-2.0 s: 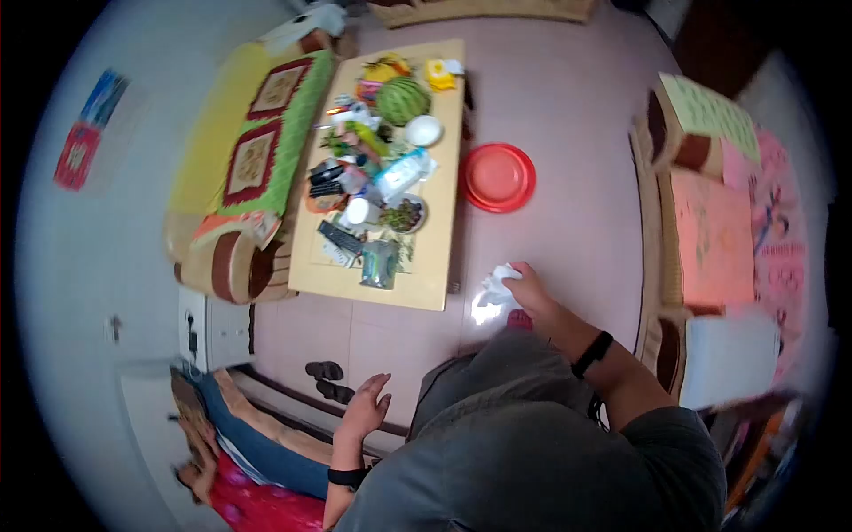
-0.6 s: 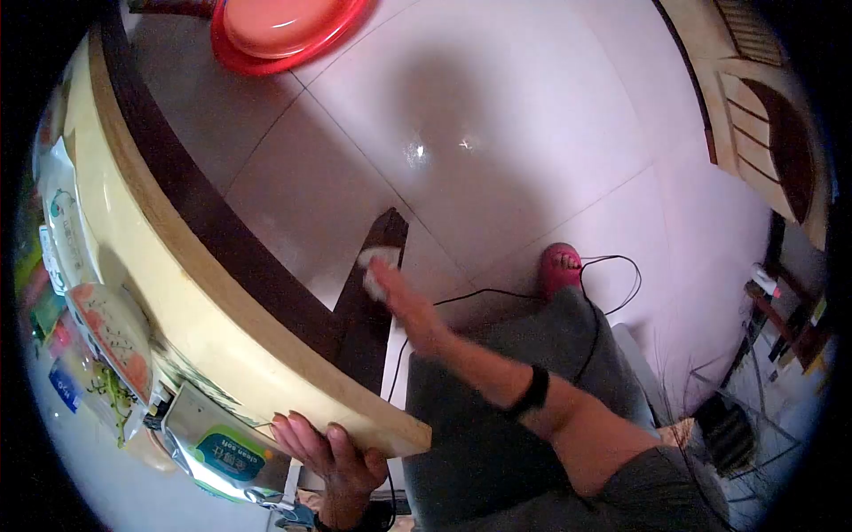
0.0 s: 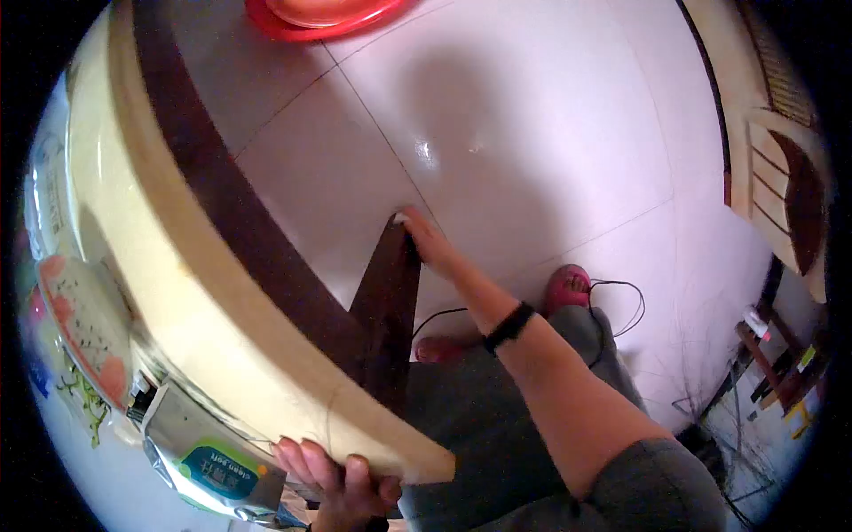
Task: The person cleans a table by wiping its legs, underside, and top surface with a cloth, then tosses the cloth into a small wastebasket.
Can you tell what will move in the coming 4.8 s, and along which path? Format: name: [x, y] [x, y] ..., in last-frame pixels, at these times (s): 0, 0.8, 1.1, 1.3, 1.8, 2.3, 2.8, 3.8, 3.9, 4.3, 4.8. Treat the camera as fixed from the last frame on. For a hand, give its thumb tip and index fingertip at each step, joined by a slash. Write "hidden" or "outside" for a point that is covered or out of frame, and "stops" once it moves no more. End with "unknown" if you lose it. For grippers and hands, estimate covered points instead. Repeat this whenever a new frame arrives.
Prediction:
white wiping cloth: [399, 218] [362, 271] [382, 236] [392, 213] [397, 252] [403, 280] [409, 305] [291, 267] [339, 332] [201, 142] [414, 421]
left hand: [386, 484]/[353, 453] [384, 479]/[354, 456] [381, 481]/[342, 461] [385, 486]/[346, 460] [396, 487]/[353, 459] [388, 490]/[351, 452] [387, 481]/[349, 449] [388, 481]/[349, 450] [389, 478]/[350, 447] [387, 475]/[348, 445] [376, 470]/[342, 442]
right hand: [405, 220]/[399, 209] [369, 271]/[361, 281] [391, 252]/[371, 250] [394, 209]/[388, 206] [400, 279]/[402, 246] [411, 250]/[389, 253] [404, 263]/[378, 271] [342, 390]/[287, 342] [383, 419]/[337, 384] [222, 270]/[187, 199] [424, 409]/[378, 367]

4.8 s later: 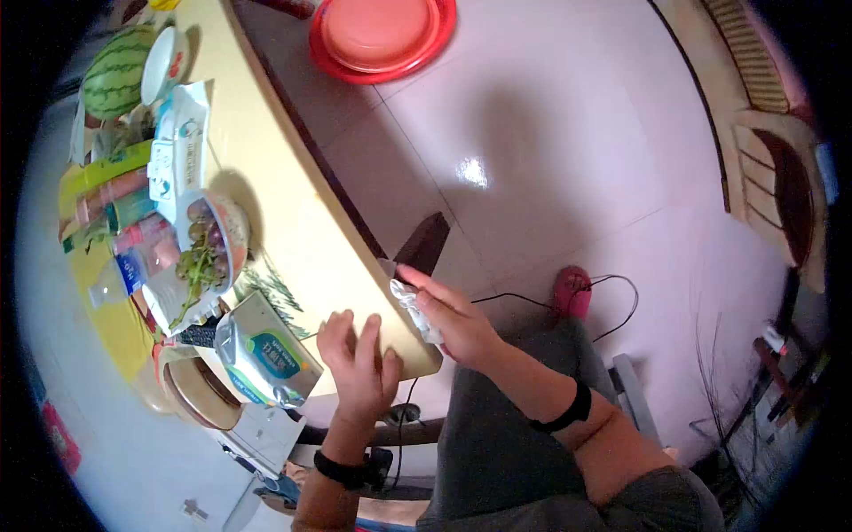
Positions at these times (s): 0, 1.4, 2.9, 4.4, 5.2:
white wiping cloth: [414, 309] [372, 185] hidden hidden outside
left hand: [386, 350]/[369, 315] [332, 296]/[318, 262] [283, 123]/[271, 109] outside outside
right hand: [419, 295]/[397, 275] [384, 187]/[372, 161] [242, 59]/[243, 33] outside outside

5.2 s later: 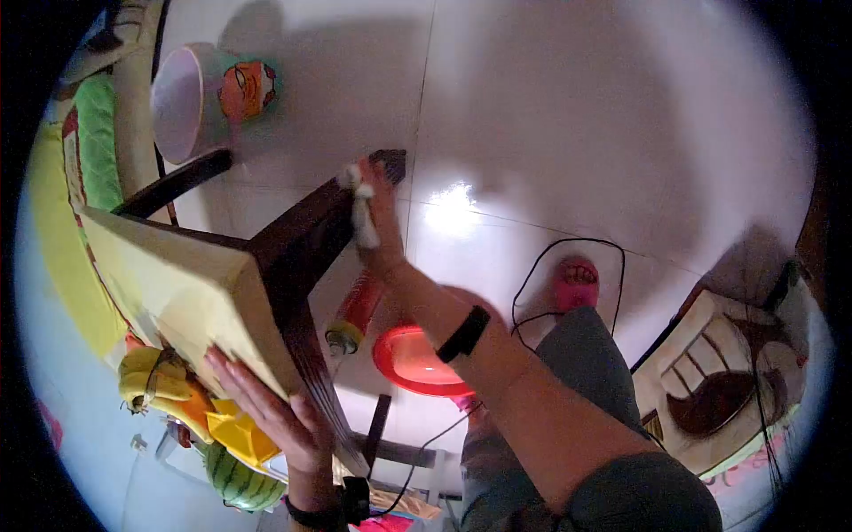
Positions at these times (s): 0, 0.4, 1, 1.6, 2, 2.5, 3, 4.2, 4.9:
white wiping cloth: [359, 206] [401, 164] [389, 167] [375, 170] [382, 174] [389, 179] [296, 222] hidden [181, 61]
left hand: [295, 393]/[224, 356] [296, 414]/[237, 392] [294, 382]/[244, 348] [301, 398]/[252, 373] [314, 385]/[283, 357] [343, 408]/[324, 382] [338, 401]/[318, 377] [72, 270]/[64, 272] [87, 244]/[85, 249]
right hand: [347, 202]/[352, 167] [396, 169]/[398, 155] [267, 275]/[248, 255] [373, 168]/[356, 165] [262, 242]/[272, 244] [386, 177]/[380, 189] [275, 216]/[300, 224] unknown

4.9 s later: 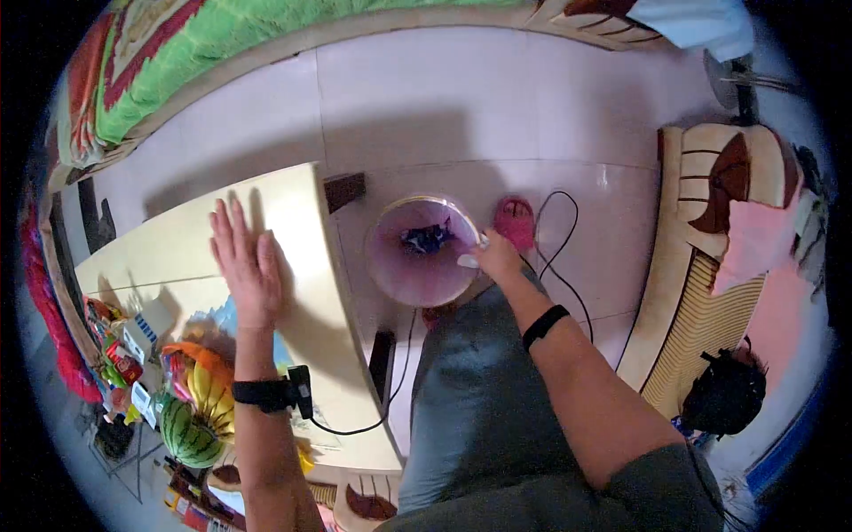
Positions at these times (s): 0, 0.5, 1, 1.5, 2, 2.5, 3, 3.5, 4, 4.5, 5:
white wiping cloth: [470, 258] [521, 131] [272, 162] [330, 188] [325, 181] [353, 175] [332, 179] [344, 179] [331, 191] [284, 194] [323, 194]
small wastebasket with pink liner and yellow rim: [423, 251] [454, 147] [441, 112] stops
right hand: [472, 245]/[484, 232] [510, 125]/[514, 127] [272, 155]/[270, 158] [334, 184]/[328, 184] [328, 176]/[325, 176] [355, 182]/[349, 189] [336, 172]/[336, 193] [347, 177]/[340, 183] [328, 182]/[338, 183] [278, 192]/[297, 199] [322, 185]/[332, 190]

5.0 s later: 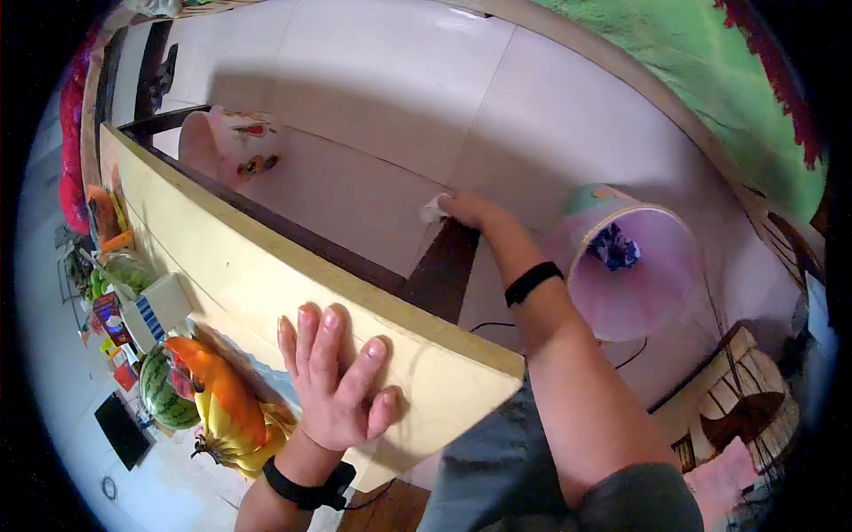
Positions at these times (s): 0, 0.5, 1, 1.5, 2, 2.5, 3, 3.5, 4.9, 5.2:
white wiping cloth: [434, 209] [475, 225] [412, 305] [204, 204] [303, 277] [182, 187] [206, 201] [142, 148] [417, 333] [445, 149]
left hand: [387, 394]/[383, 338] [380, 392]/[377, 339] [366, 405]/[349, 360] [349, 399]/[333, 360] [349, 400]/[329, 362] [339, 405]/[324, 370] [328, 402]/[317, 371] [264, 358]/[237, 320] [333, 489]/[308, 467] [304, 417]/[265, 391]
right hand: [440, 201]/[445, 208] [511, 167]/[450, 179] [384, 298]/[425, 295] [188, 219]/[211, 205] [280, 284]/[297, 252] [169, 205]/[200, 188] [186, 220]/[226, 192] [134, 161]/[153, 143] [347, 297]/[370, 162] [442, 123]/[450, 112]

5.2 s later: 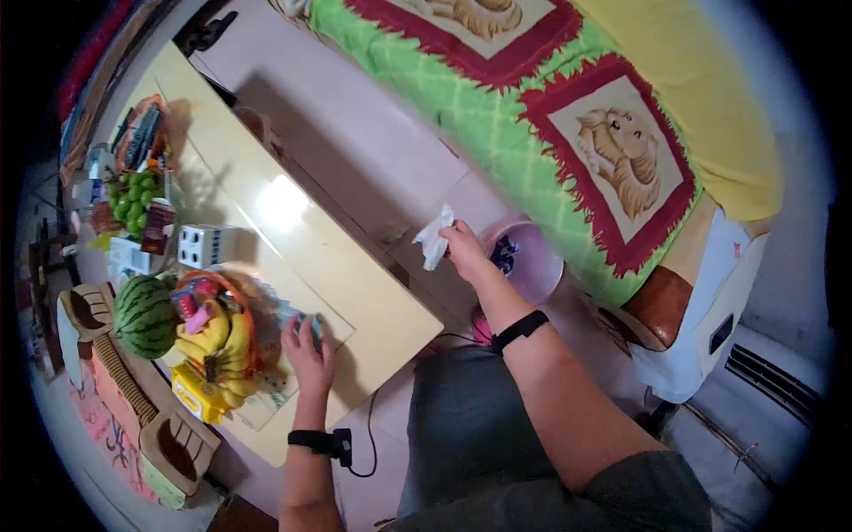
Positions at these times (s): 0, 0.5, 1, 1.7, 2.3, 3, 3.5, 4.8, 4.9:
white wiping cloth: [434, 238] [389, 231] [402, 265] [428, 457] outside outside [116, 468] [49, 290] [54, 297]
left hand: [322, 343]/[309, 319] [322, 335]/[313, 310] [326, 336]/[316, 309] [333, 518]/[322, 503] outside unknown
right hand: [440, 230]/[439, 224] [396, 231]/[396, 226] [408, 265]/[409, 248] [428, 455]/[420, 434] outside outside [110, 465]/[110, 459] [48, 289]/[49, 284] [52, 298]/[54, 293]

